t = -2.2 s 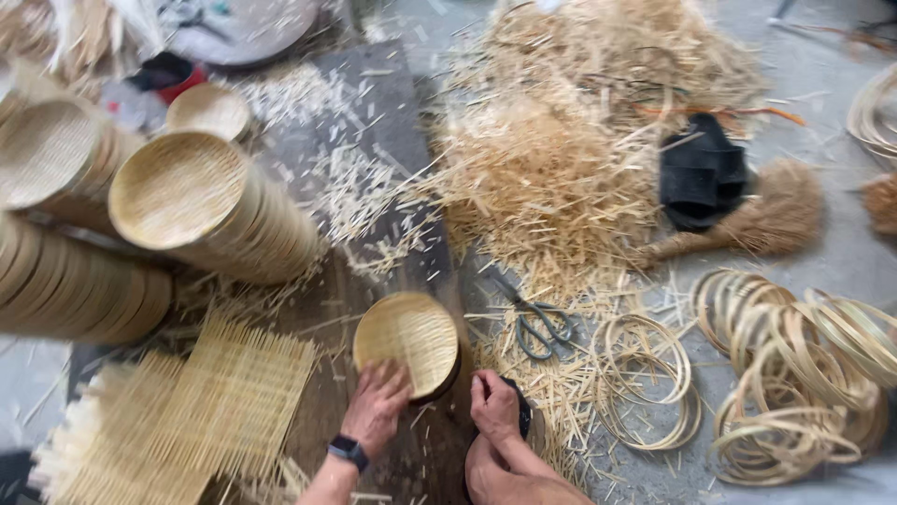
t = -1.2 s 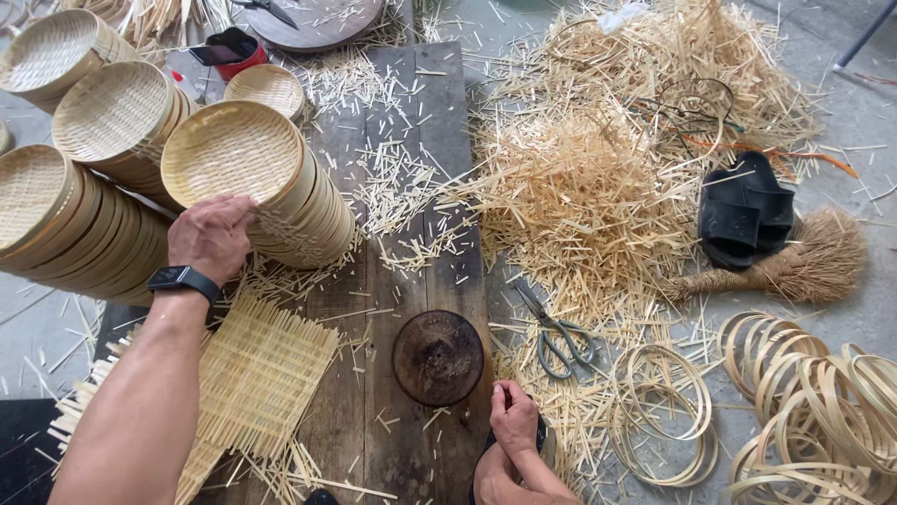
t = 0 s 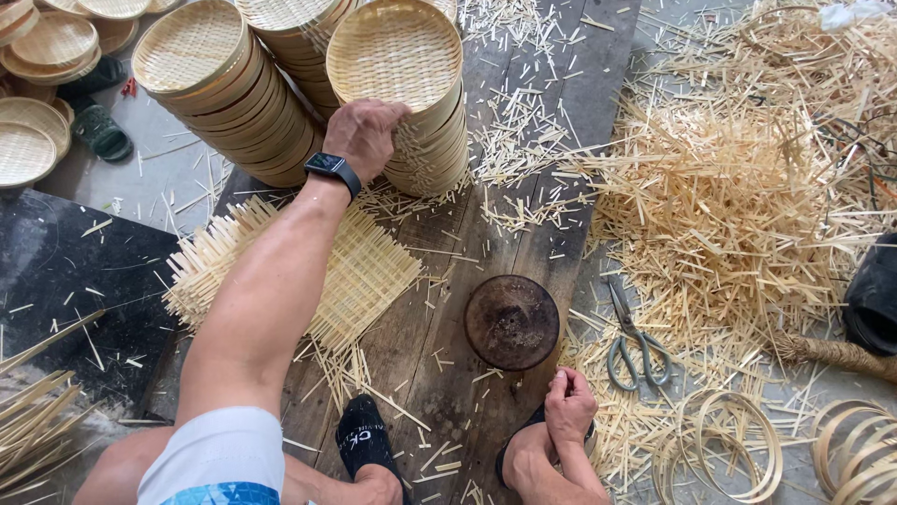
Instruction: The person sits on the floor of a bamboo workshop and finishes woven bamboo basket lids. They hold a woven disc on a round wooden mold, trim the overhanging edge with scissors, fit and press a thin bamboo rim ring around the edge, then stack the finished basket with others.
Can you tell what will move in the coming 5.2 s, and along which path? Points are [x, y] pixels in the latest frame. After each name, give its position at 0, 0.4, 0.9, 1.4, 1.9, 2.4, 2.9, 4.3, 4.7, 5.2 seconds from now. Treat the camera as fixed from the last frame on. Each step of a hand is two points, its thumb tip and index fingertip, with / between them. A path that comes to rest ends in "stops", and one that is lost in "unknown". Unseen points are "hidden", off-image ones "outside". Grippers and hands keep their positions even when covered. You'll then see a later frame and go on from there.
round woven bamboo basket: [394, 59] [391, 64] [361, 77] [399, 48] hidden hidden hidden hidden hidden hidden
tall stack of bamboo baskets: [421, 136] [421, 136] [423, 126] [434, 92] [432, 65] [450, 89] stops
woven bamboo mat: [353, 278] [353, 278] [353, 278] [353, 278] [353, 278] [351, 268] [385, 243] [491, 307] [490, 308] [507, 310]
thin bamboo rim ring: hidden hidden hidden hidden hidden hidden hidden [733, 450] [735, 453] [637, 378]
left hand: [380, 114]/[407, 111] [400, 170]/[352, 136] [453, 180]/[373, 160] [449, 151]/[394, 111] [450, 112]/[398, 82] [417, 268]/[399, 208] [405, 305]/[409, 279] [464, 364]/[496, 324] [459, 363]/[491, 320] [542, 284]/[562, 285]
right hand: [561, 369]/[558, 365] [555, 385]/[553, 377] [536, 409]/[531, 404] [542, 410]/[537, 403] [547, 406]/[543, 400] [550, 392]/[548, 387] [548, 358]/[533, 370] [570, 350]/[578, 348] [694, 458]/[699, 459] [669, 403]/[669, 378]

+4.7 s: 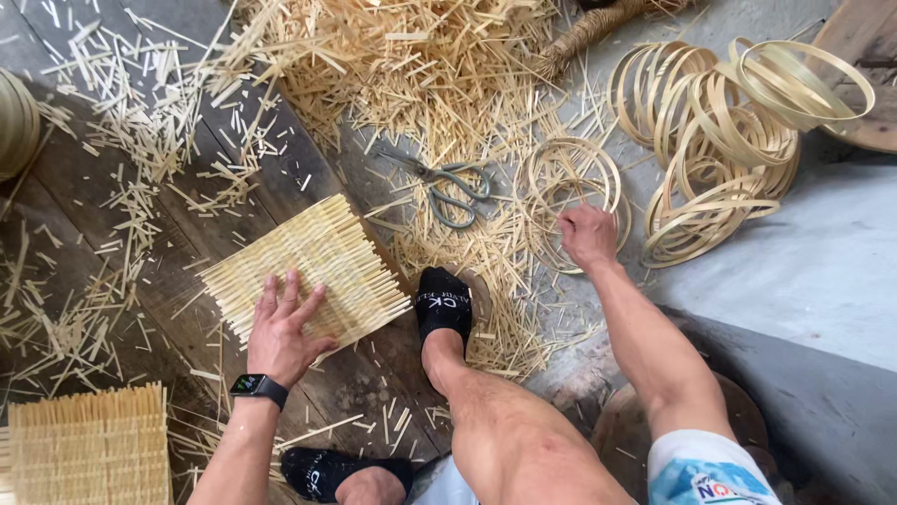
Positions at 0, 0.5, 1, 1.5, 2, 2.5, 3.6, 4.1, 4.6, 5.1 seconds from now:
woven bamboo mat: [308, 281] [308, 282] [308, 282] [308, 282] [308, 282] [308, 282] [328, 270] [328, 268] [323, 269] [318, 261]
thin bamboo rim ring: [572, 194] [379, 305] [368, 466] [388, 437] [251, 363] [297, 376] [313, 289] [313, 289] [305, 300] [287, 287]
left hand: [336, 344]/[323, 286] [255, 276]/[283, 249] [213, 385]/[258, 362] [227, 335]/[287, 379] [146, 345]/[186, 344] [227, 312]/[240, 336] [279, 298]/[266, 294] [281, 298]/[273, 294] [276, 254]/[261, 241] [279, 228]/[283, 223]
right hand: [558, 217]/[562, 213] [451, 264]/[440, 235] [261, 395]/[263, 373] [305, 386]/[296, 373] [339, 228]/[334, 261] [329, 251]/[356, 279] [369, 239]/[367, 229] [366, 239]/[365, 228] [347, 303]/[324, 255] [331, 322]/[296, 283]

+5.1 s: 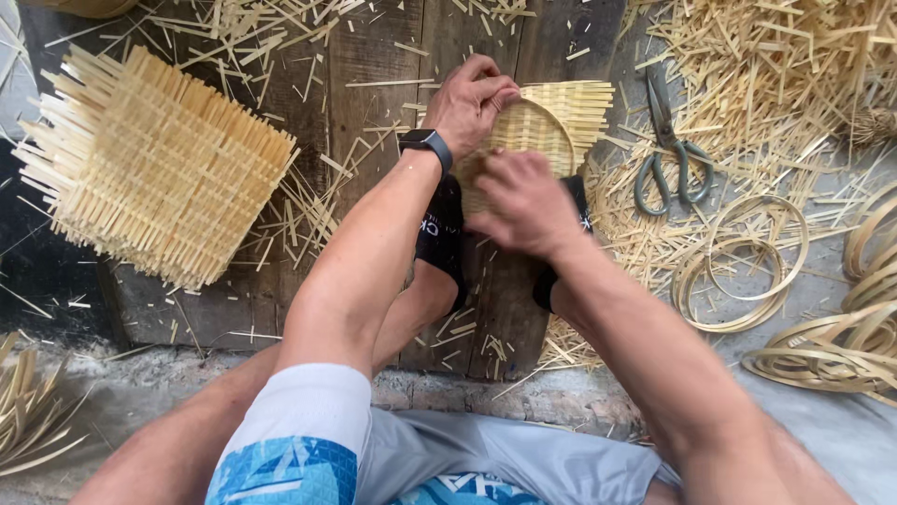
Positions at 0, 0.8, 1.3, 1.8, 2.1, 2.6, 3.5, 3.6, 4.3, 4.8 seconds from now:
round dark wooden mold: hidden [531, 132] [501, 171] [508, 171] [509, 170] [519, 179] [514, 181] stops
woven bamboo mat: [521, 143] [558, 139] [556, 176] [568, 187] [514, 110] [525, 124] [512, 123] [510, 125] [453, 173] [458, 160]
thin bamboo rim ring: [516, 154] [545, 144] [501, 171] [508, 171] [509, 170] [519, 179] [514, 181] stops
large metal scissors: [667, 150] [667, 150] [658, 152] [695, 194] [597, 201] [602, 184] [599, 172] stops
left hand: [529, 83]/[527, 79] [531, 164]/[519, 142] [538, 200]/[496, 138] [527, 212]/[540, 140] [536, 205]/[517, 131] [538, 216]/[544, 149] [533, 218]/[527, 141] [539, 214]/[521, 137] [515, 231]/[540, 162] [537, 218]/[521, 149]
right hand: [480, 206]/[486, 147] [752, 199]/[760, 208] [638, 189]/[671, 168] [638, 225]/[639, 225] [571, 231]/[575, 236] [622, 194]/[635, 195] [619, 183]/[632, 175] [609, 188]/[636, 176] [616, 179]/[633, 178] [621, 177]/[633, 175]

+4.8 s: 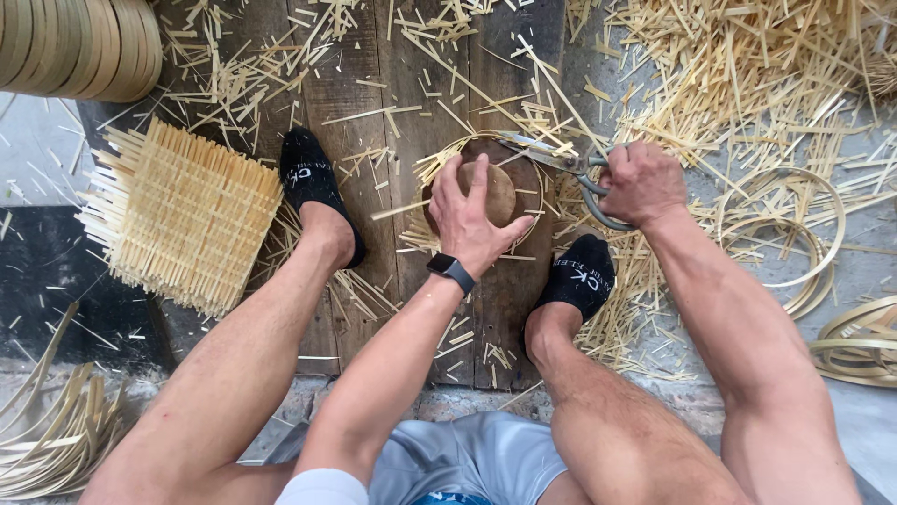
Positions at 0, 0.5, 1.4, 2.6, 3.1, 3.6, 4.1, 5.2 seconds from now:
round dark wooden mold: [485, 192] [485, 195] [491, 196] [489, 199] [486, 188] [502, 214] [500, 211] [504, 198]
woven bamboo mat: [432, 175] [447, 154] [474, 132] hidden hidden hidden hidden hidden
thin bamboo rim ring: [485, 192] [485, 195] [491, 195] [490, 196] [487, 187] [505, 209] [502, 211] [506, 200]
large metal scissors: [577, 167] [576, 162] [570, 162] [567, 162] [643, 126] [658, 136] stops
left hand: [519, 221]/[489, 156] [518, 224]/[468, 154] [502, 240]/[514, 160] [489, 250]/[526, 189] [512, 226]/[499, 166] [504, 144]/[494, 143] [477, 136]/[463, 135] [470, 223]/[461, 223]
right hand: [611, 170]/[625, 166] [601, 183]/[627, 161] [589, 181]/[621, 162] [595, 180]/[622, 157] [641, 161]/[680, 153] [548, 196]/[552, 196] [552, 208]/[561, 210] [548, 232]/[548, 228]

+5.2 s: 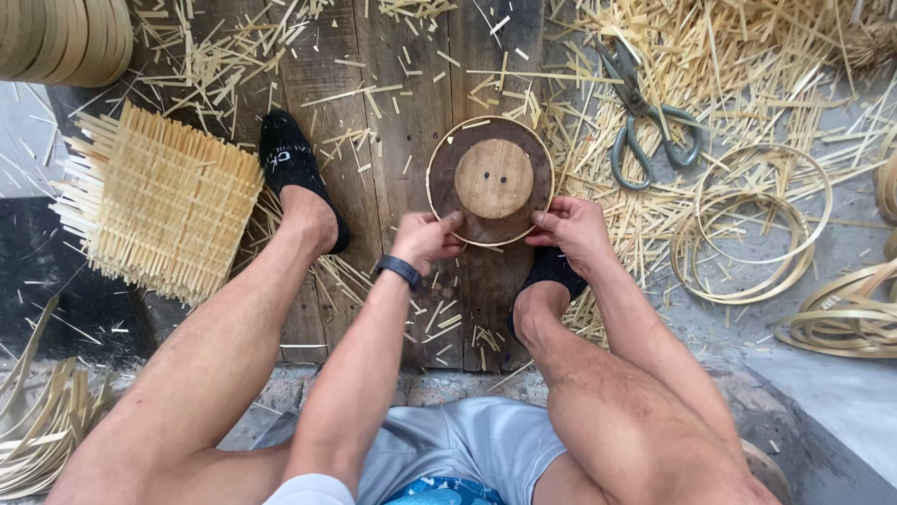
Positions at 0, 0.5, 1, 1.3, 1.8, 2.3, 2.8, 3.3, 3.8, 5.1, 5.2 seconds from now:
round dark wooden mold: [491, 181] [481, 183] [497, 177] [516, 176] [616, 192] [533, 172] [518, 165] hidden hidden hidden hidden
woven bamboo mat: hidden hidden hidden [460, 171] outside [265, 3] stops
thin bamboo rim ring: [491, 181] [481, 180] [471, 175] [464, 170] outside outside stops
woven bamboo mat: [172, 201] [172, 201] [172, 201] [172, 201] [172, 201] [172, 201] [167, 188] [479, 153] [475, 162] [466, 171] [466, 171]
thin bamboo rim ring: [764, 203] [764, 203] [764, 203] [764, 203] [764, 203] [764, 203] [764, 203] [764, 203] [764, 203] [539, 172] [539, 202]
left hand: [457, 207]/[448, 208] [453, 122]/[457, 122] [451, 173]/[461, 159] [448, 158]/[453, 149] [299, 32]/[304, 33] [274, 136]/[214, 90] [191, 208]/[181, 182] [471, 243]/[489, 207] [415, 176]/[408, 161] [433, 133]/[455, 152] [445, 148]/[449, 179]
right hand: [534, 214]/[534, 210] [534, 198]/[532, 171] [480, 204]/[535, 135] [521, 199]/[548, 147] [649, 205]/[632, 181] [562, 172]/[549, 159] [563, 183]/[551, 189] [555, 163]/[549, 156] [536, 171]/[536, 157] [658, 120]/[628, 174] [593, 133]/[605, 194]

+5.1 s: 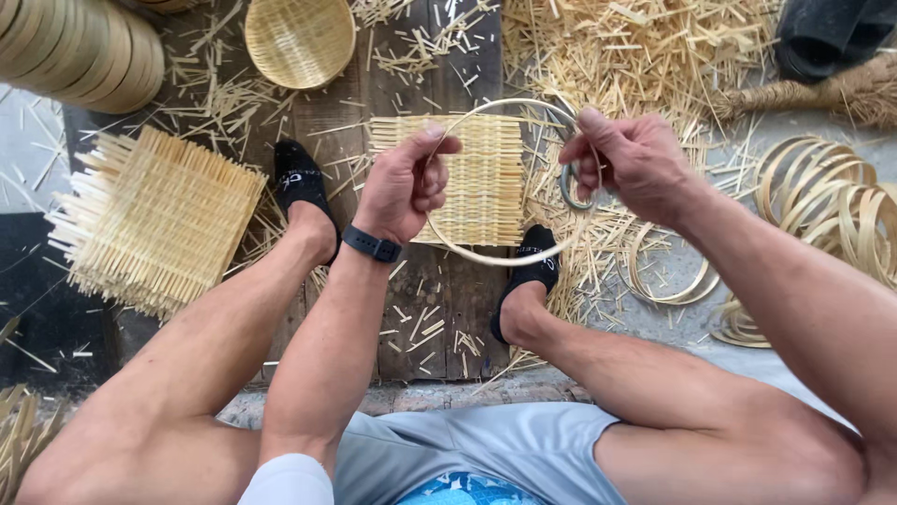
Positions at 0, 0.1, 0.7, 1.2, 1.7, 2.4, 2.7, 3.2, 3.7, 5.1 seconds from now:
thin bamboo rim ring: [507, 182] [508, 207] [473, 179] [451, 166] [452, 187] [453, 188] [449, 191] [456, 186] [457, 191] [456, 196]
left hand: [431, 131]/[447, 149] [441, 142]/[442, 168] [394, 130]/[398, 163] [384, 148]/[385, 144] [399, 182]/[388, 172] [402, 184]/[392, 175] [404, 187]/[394, 182] [437, 137]/[434, 123] [444, 138]/[444, 128] [448, 134]/[449, 131]
right hand: [591, 112]/[576, 157] [548, 127]/[561, 173] [541, 117]/[529, 149] [509, 160]/[510, 151] [505, 181]/[504, 171] [500, 175]/[504, 163] [494, 176]/[501, 166] [427, 248]/[426, 177] [424, 248]/[419, 191] [441, 243]/[456, 244]

